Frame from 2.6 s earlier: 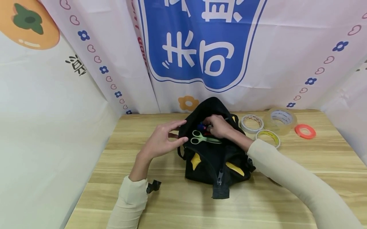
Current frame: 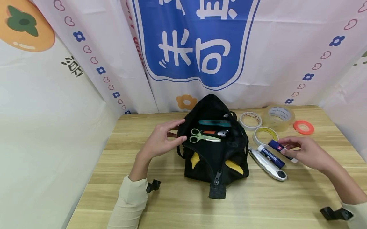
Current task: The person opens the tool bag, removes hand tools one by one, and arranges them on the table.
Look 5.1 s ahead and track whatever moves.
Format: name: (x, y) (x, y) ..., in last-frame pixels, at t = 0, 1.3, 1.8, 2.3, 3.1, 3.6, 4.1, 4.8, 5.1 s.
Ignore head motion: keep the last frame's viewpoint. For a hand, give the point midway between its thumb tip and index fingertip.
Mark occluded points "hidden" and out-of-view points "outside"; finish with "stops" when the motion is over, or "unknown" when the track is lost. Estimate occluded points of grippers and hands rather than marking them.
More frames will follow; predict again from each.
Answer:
orange and black utility knife: (215, 133) (215, 133) (215, 133) (215, 133) (215, 133) (215, 133) (215, 133) (205, 134) (205, 134)
right hand: (273, 147) (267, 144) (245, 130) (220, 123) (200, 125) (194, 127) (198, 130) (200, 134) (199, 133)

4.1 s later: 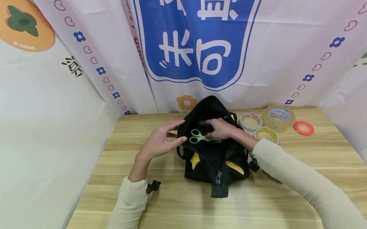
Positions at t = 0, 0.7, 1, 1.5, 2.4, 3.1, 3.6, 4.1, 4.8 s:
orange and black utility knife: (208, 134) (207, 134) (207, 134) (206, 135) (209, 126) (229, 120) (253, 128) (277, 137) (293, 150)
right hand: (198, 130) (200, 134) (200, 134) (199, 136) (197, 126) (216, 118) (242, 126) (265, 134) (280, 145)

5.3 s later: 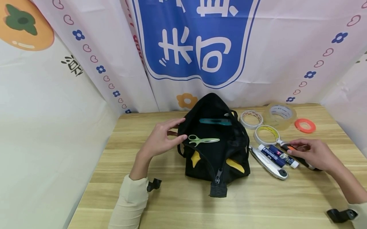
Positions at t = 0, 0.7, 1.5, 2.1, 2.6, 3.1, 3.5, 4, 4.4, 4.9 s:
orange and black utility knife: (298, 153) (300, 157) (299, 161) stops
teal utility knife: (216, 122) (216, 122) (216, 122) (216, 122) (216, 122) (216, 122) hidden hidden hidden (198, 131)
right hand: (282, 147) (284, 150) (272, 137) (237, 124) (210, 124) (196, 130) (194, 130) (194, 128) (195, 129) (194, 132)

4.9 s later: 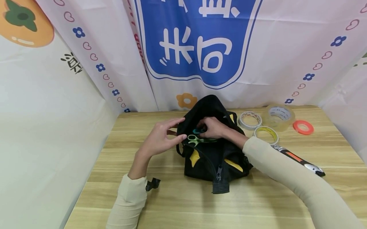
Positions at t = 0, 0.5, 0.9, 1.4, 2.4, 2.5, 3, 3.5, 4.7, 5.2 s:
teal utility knife: (200, 131) (200, 132) (201, 133) (201, 133) (213, 128) (216, 129) (241, 131) (276, 135) (305, 154) (304, 156)
right hand: (193, 132) (195, 130) (195, 130) (196, 132) (201, 128) (204, 129) (229, 130) (261, 132) (286, 146) (286, 147)

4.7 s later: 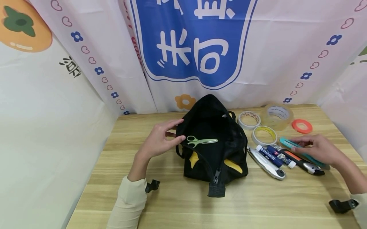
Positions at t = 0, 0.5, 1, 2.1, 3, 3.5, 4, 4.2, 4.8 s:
right hand: (285, 145) (284, 147) (271, 137) (222, 121) (199, 124) (193, 130) (194, 137) (195, 140) (196, 142)

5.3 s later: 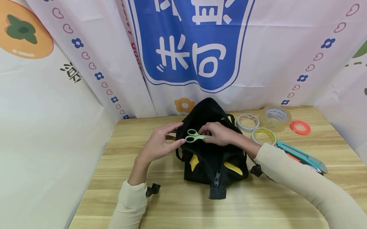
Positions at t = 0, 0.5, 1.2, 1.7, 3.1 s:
light green scissors: (200, 137) (207, 132) (229, 130) (253, 128) hidden
right hand: (196, 137) (203, 133) (225, 131) (250, 130) unknown

